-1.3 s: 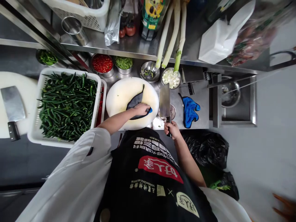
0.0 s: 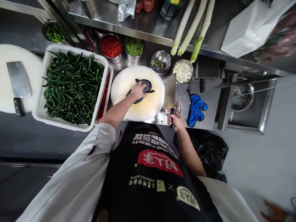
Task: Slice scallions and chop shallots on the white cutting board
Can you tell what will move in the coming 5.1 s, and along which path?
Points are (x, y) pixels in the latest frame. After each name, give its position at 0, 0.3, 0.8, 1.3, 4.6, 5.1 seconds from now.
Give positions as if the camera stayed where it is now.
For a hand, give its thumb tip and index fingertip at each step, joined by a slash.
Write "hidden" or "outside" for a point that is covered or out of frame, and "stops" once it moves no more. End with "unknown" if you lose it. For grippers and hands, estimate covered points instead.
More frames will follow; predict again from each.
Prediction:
blue and grey cloth: (142, 88) (132, 121) (130, 109) (124, 106) (190, 107) (190, 107)
black-handled cleaver: (170, 96) (169, 92) (148, 86) (137, 92) (135, 90) (135, 90)
left hand: (145, 94)/(146, 87) (132, 126)/(137, 124) (134, 116)/(135, 111) (128, 101)/(124, 93) unknown
right hand: (168, 114)/(172, 114) (169, 111)/(172, 110) (161, 105)/(160, 102) (153, 107)/(150, 102) unknown

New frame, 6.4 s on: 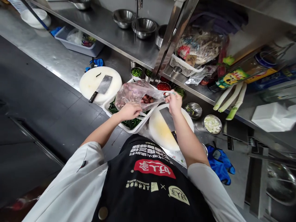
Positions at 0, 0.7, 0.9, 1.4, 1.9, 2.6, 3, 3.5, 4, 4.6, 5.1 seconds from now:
black-handled cleaver: (168, 120) (168, 120) (168, 120) (168, 120) (168, 120) (170, 122) (175, 132) (168, 133) (165, 127) (169, 128) (172, 128)
small purple shallot: hidden hidden hidden hidden hidden (165, 126) (163, 129) (164, 127) (164, 126) (163, 128) (158, 133)
left hand: (138, 113)/(140, 113) (137, 117)/(137, 117) (147, 112)/(146, 111) (150, 106)/(150, 103) (159, 105)/(156, 100) (165, 129)/(165, 128) (164, 131)/(164, 131) (163, 130)/(164, 129) (163, 130)/(165, 130) (162, 130)/(164, 129) (159, 130)/(157, 129)
right hand: (170, 87)/(171, 93) (166, 98)/(166, 100) (169, 98)/(168, 99) (169, 106)/(171, 104) (180, 148)/(180, 147) (177, 140)/(179, 135) (179, 150)/(179, 144) (174, 152)/(174, 147) (171, 144)/(170, 143) (174, 144)/(174, 140) (177, 145)/(177, 141)

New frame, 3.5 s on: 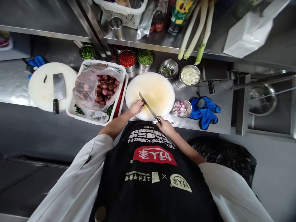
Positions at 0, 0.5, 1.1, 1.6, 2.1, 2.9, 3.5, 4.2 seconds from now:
black-handled cleaver: (149, 107) (145, 102) (149, 101) (152, 100) (149, 103) (148, 103) (149, 104) (149, 107)
small purple shallot: (143, 103) (146, 102) (141, 106) (137, 112) (138, 105) (143, 110) (144, 108) (145, 106)
left hand: (143, 106)/(145, 105) (143, 106)/(145, 106) (142, 107)/(144, 104) (138, 109)/(136, 109) (139, 106)/(141, 104) (145, 111)/(147, 111) (143, 108)/(144, 107) (144, 108)/(145, 108)
right hand: (157, 122)/(157, 118) (153, 116)/(153, 115) (156, 115)/(157, 111) (159, 114)/(159, 110) (156, 117)/(156, 114) (155, 117)/(155, 115) (157, 118)/(157, 115) (157, 121)/(157, 120)

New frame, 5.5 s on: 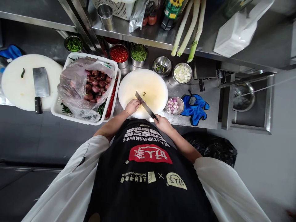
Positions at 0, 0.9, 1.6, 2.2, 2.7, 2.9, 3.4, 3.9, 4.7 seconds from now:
black-handled cleaver: (145, 105) (145, 103) (143, 105) (139, 109) (143, 105) (143, 105) (142, 106) (141, 105) (142, 107)
small purple shallot: hidden hidden hidden (112, 94) (135, 102) (136, 103) (136, 102) (135, 102) (137, 104)
left hand: (139, 105)/(141, 105) (131, 108)/(132, 108) (95, 81)/(96, 80) (114, 98)/(113, 93) (136, 105)/(138, 104) (136, 105)/(138, 105) (136, 104)/(137, 104) (135, 105)/(135, 102) (137, 108)/(138, 108)

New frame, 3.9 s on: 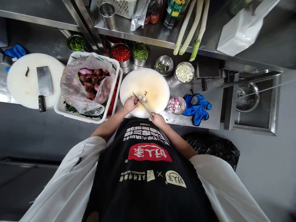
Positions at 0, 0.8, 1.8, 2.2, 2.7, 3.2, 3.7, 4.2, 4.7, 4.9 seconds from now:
black-handled cleaver: (142, 104) (143, 106) (144, 106) (144, 105) (143, 110) (146, 105) (143, 104) (140, 101) (146, 104) (145, 104)
left hand: (136, 103)/(136, 101) (138, 106)/(139, 107) (138, 106)/(139, 106) (139, 107)/(140, 107) (89, 91)/(88, 87) (137, 104)/(138, 101) (138, 104)/(139, 104) (138, 105)/(138, 104) (137, 103)/(138, 100) (137, 104)/(138, 103)
right hand: (150, 115)/(151, 115) (153, 119)/(153, 119) (154, 120)/(155, 120) (153, 117)/(153, 118) (154, 119)/(156, 121) (153, 116)/(154, 119) (153, 118)/(153, 116) (149, 115)/(149, 116) (154, 117)/(155, 119) (154, 117)/(154, 117)

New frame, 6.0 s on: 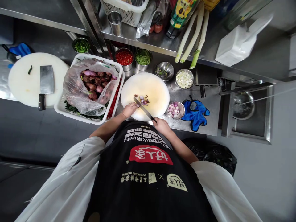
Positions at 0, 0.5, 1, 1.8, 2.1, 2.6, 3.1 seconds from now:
small purple shallot: (138, 105) (137, 107) (144, 98) stops
left hand: (137, 109)/(139, 108) (135, 108)/(137, 108) (102, 88)/(101, 87) (138, 107)/(139, 106) (138, 107)/(139, 106) (138, 106)/(137, 102) (138, 107)/(138, 105)

